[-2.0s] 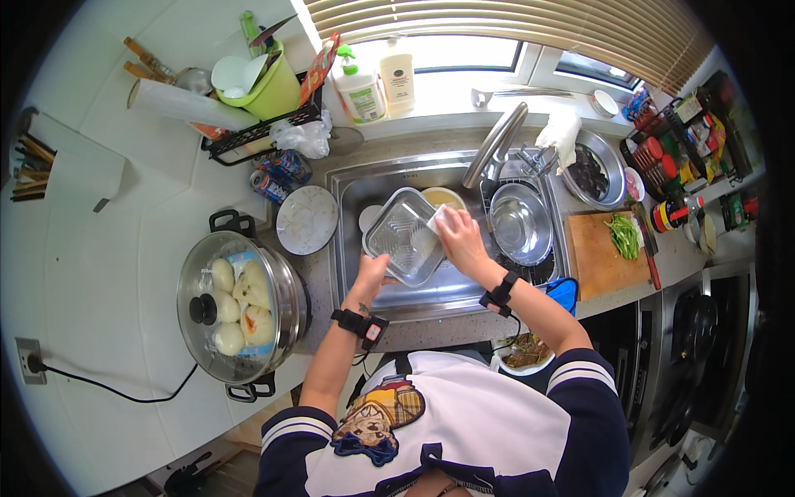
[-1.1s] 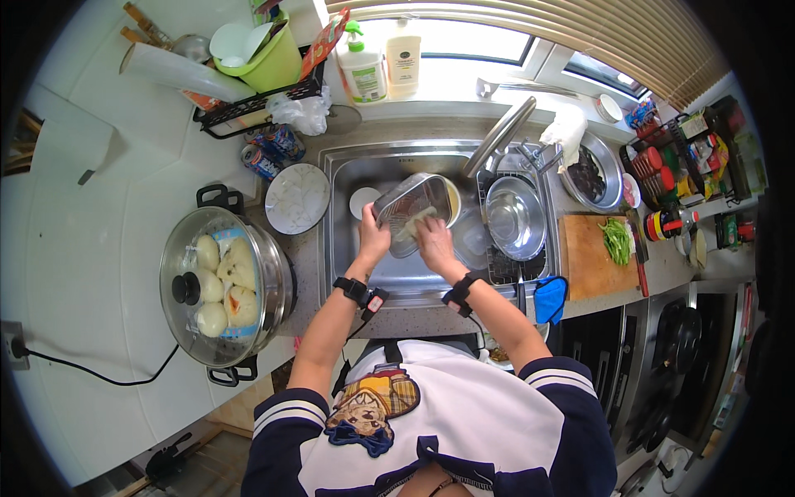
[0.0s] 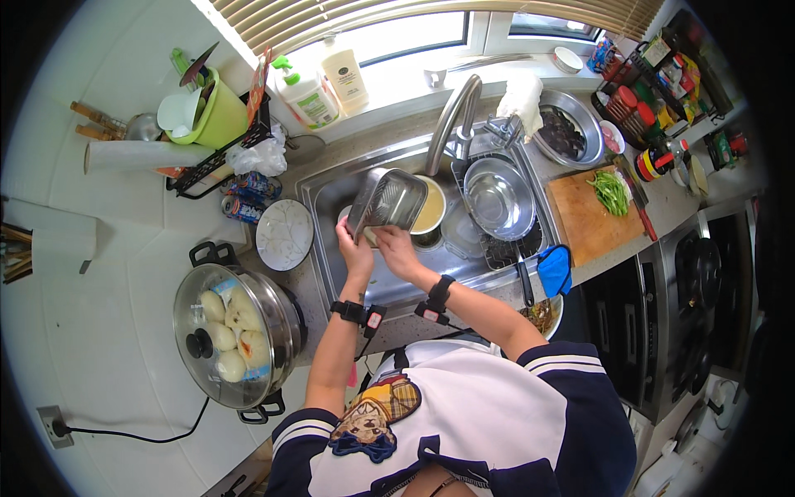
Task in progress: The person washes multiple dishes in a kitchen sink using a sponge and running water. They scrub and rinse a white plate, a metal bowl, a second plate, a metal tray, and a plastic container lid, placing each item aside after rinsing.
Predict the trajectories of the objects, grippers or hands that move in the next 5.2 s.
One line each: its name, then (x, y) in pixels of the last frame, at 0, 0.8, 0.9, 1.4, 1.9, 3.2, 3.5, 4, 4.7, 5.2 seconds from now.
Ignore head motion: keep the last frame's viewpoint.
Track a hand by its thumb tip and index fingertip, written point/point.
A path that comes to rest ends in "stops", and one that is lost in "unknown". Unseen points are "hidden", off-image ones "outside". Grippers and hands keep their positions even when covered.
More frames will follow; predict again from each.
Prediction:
rectangular metal tray: (389, 206) (391, 215) (387, 217) (385, 218) (381, 221) (377, 222) (386, 222) (388, 218) (392, 228) (392, 232)
white and yellow sponge: (371, 234) (372, 244) (372, 245) hidden hidden (389, 236) (376, 253) (373, 245) (411, 225) (413, 222)
left hand: (359, 233)/(349, 216) (362, 237)/(359, 230) (359, 239)/(358, 234) (358, 241)/(356, 234) (350, 243)/(354, 238) (353, 244)/(356, 238) (360, 241)/(358, 233) (360, 240)/(354, 229) (362, 242)/(356, 228) (362, 247)/(357, 223)
right hand: (379, 247)/(375, 230) (386, 266)/(370, 245) (391, 264)/(376, 247) (379, 270)/(364, 250) (371, 277)/(361, 256) (394, 258)/(385, 245) (390, 269)/(379, 249) (378, 253)/(376, 248) (410, 243)/(406, 232) (412, 245)/(410, 236)

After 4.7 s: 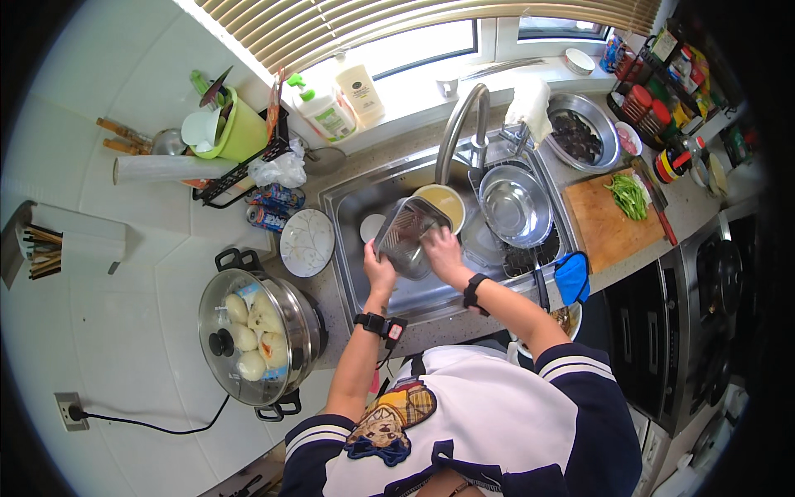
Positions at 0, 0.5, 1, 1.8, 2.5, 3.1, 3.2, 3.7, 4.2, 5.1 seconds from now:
rectangular metal tray: (411, 236) (410, 240) (409, 239) (416, 242) (400, 240) (404, 247) (405, 247) (405, 231) (412, 233) (413, 254)
white and yellow sponge: (430, 234) (432, 231) (404, 244) (401, 237) (425, 226) (425, 236) (428, 237) (448, 232) (458, 248) (415, 245)
left hand: (382, 250)/(376, 237) (381, 254)/(376, 232) (384, 260)/(379, 240) (379, 257)/(378, 237) (371, 257)/(369, 232) (374, 259)/(374, 234) (374, 262)/(373, 239) (382, 260)/(375, 248) (420, 266)/(414, 264) (394, 226)/(404, 235)
right hand: (429, 251)/(426, 240) (431, 253)/(429, 244) (405, 249)/(406, 241) (408, 253)/(401, 245) (424, 248)/(423, 240) (424, 258)/(422, 253) (431, 255)/(430, 249) (429, 237)/(436, 225) (440, 231)/(440, 233) (426, 270)/(410, 254)

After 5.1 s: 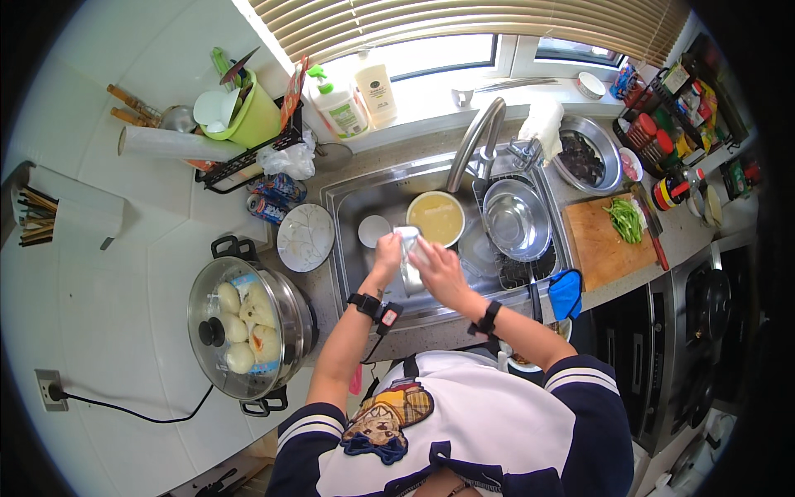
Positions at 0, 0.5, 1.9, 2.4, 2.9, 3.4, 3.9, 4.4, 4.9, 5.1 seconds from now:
rectangular metal tray: (411, 258) (402, 256) (417, 243) (417, 253) (425, 254) (417, 251) (407, 250) (408, 256) (396, 251) (413, 256)
white and yellow sponge: (416, 250) (420, 256) (443, 248) (418, 220) (427, 217) (441, 268) (408, 225) (418, 218) (444, 243) (404, 241)
left hand: (395, 229)/(404, 239) (383, 225)/(395, 238) (402, 259)/(404, 267) (434, 256)/(425, 244) (443, 279)/(429, 266) (426, 278)/(418, 269) (423, 260)/(417, 250) (419, 261)/(411, 255) (343, 226)/(365, 232) (369, 229)/(388, 236)
right hand: (424, 275)/(411, 258) (427, 276)/(415, 258) (441, 223)/(421, 227) (426, 220)/(417, 220) (427, 213)/(421, 220) (441, 236)/(419, 245) (409, 240)/(409, 232) (421, 214)/(415, 225) (443, 249)/(438, 239) (407, 262)/(408, 240)

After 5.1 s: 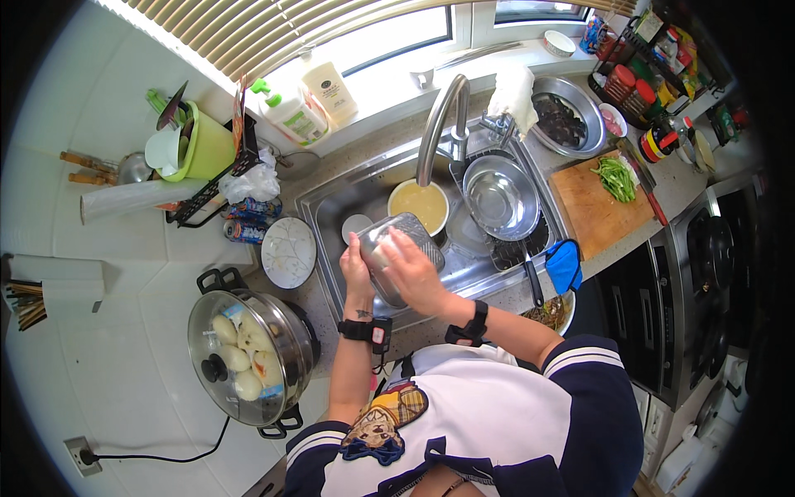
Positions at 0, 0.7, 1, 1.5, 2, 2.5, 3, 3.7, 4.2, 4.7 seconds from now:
rectangular metal tray: (397, 255) (372, 256) (377, 255) (371, 245) (373, 243) (374, 252) (378, 255) (378, 252) (347, 254) (291, 239)
white and yellow sponge: (385, 242) (403, 247) (403, 224) (405, 266) (394, 256) (407, 241) (415, 265) (386, 265) (432, 258) (440, 255)
left hand: (348, 235)/(369, 238) (332, 234)/(352, 234) (330, 232)/(350, 233) (314, 236)/(331, 231) (319, 239)/(339, 231) (316, 239)/(341, 235) (319, 239)/(350, 230) (326, 233)/(353, 228) (350, 234)/(351, 235) (325, 242)/(322, 240)
right hand: (392, 264)/(389, 241) (400, 252)/(399, 227) (402, 240)/(399, 216) (414, 278)/(400, 258) (398, 272)/(390, 245) (409, 268)/(397, 247) (431, 268)/(411, 257) (399, 269)/(375, 261) (437, 267)/(428, 252) (443, 260)/(439, 247)

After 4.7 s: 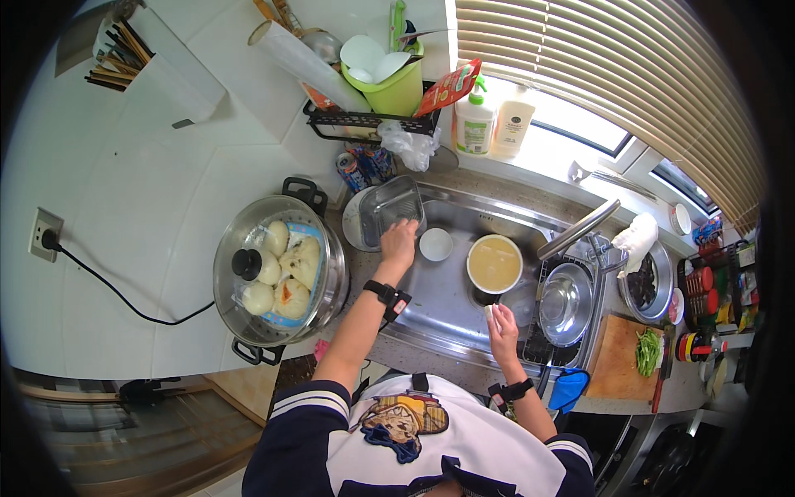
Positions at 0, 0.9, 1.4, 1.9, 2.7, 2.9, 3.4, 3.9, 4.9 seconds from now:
white and yellow sponge: (491, 313) (491, 330) (507, 351) (512, 353) (487, 270) (492, 280) (466, 289) (479, 296) (459, 282)
clear plastic container lid: (523, 304) (523, 304) (523, 304) (513, 318) (483, 293) (486, 285) (490, 275) (481, 264) (492, 273)
left hand: (413, 234)/(412, 231) (468, 279)/(467, 283) (503, 314)/(496, 317) (501, 315)/(495, 313) (453, 269)/(462, 272) (451, 263)/(459, 263) (447, 249)/(458, 252) (438, 240)/(449, 239) (445, 249)/(456, 248)
right hand: (490, 319)/(494, 306) (492, 321)/(491, 322) (510, 342)/(508, 339) (514, 344)/(513, 342) (479, 282)/(479, 270) (481, 292)/(485, 279) (460, 314)/(460, 297) (479, 308)/(483, 294) (461, 293)/(465, 280)

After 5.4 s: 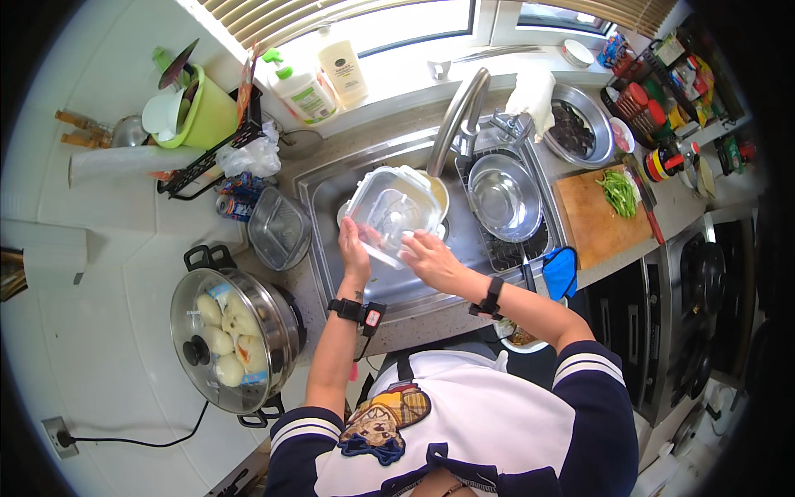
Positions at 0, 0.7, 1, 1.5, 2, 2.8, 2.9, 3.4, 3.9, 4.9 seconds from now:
white and yellow sponge: (409, 240) (426, 227) (421, 234) (422, 220) (412, 197) (384, 231) (394, 227) (400, 210) (381, 247) (409, 248)
clear plastic container lid: (391, 215) (389, 219) (389, 222) (392, 233) (400, 238) (399, 229) (393, 237) (411, 250) (410, 238) (391, 229)
left hand: (345, 218)/(360, 210) (343, 214)/(360, 206) (349, 214)/(363, 208) (348, 226)/(364, 218) (357, 218)/(373, 216) (371, 225)/(375, 216) (377, 230)/(374, 222) (381, 234)/(380, 219) (357, 224)/(384, 219) (361, 230)/(369, 222)
right hand: (413, 267)/(403, 255) (427, 243)/(421, 233) (419, 253)/(413, 246) (424, 233)/(422, 226) (417, 219)/(412, 208) (385, 255)/(379, 244) (399, 242)/(396, 227) (400, 232)/(395, 216) (392, 269)/(383, 258) (416, 268)/(403, 253)

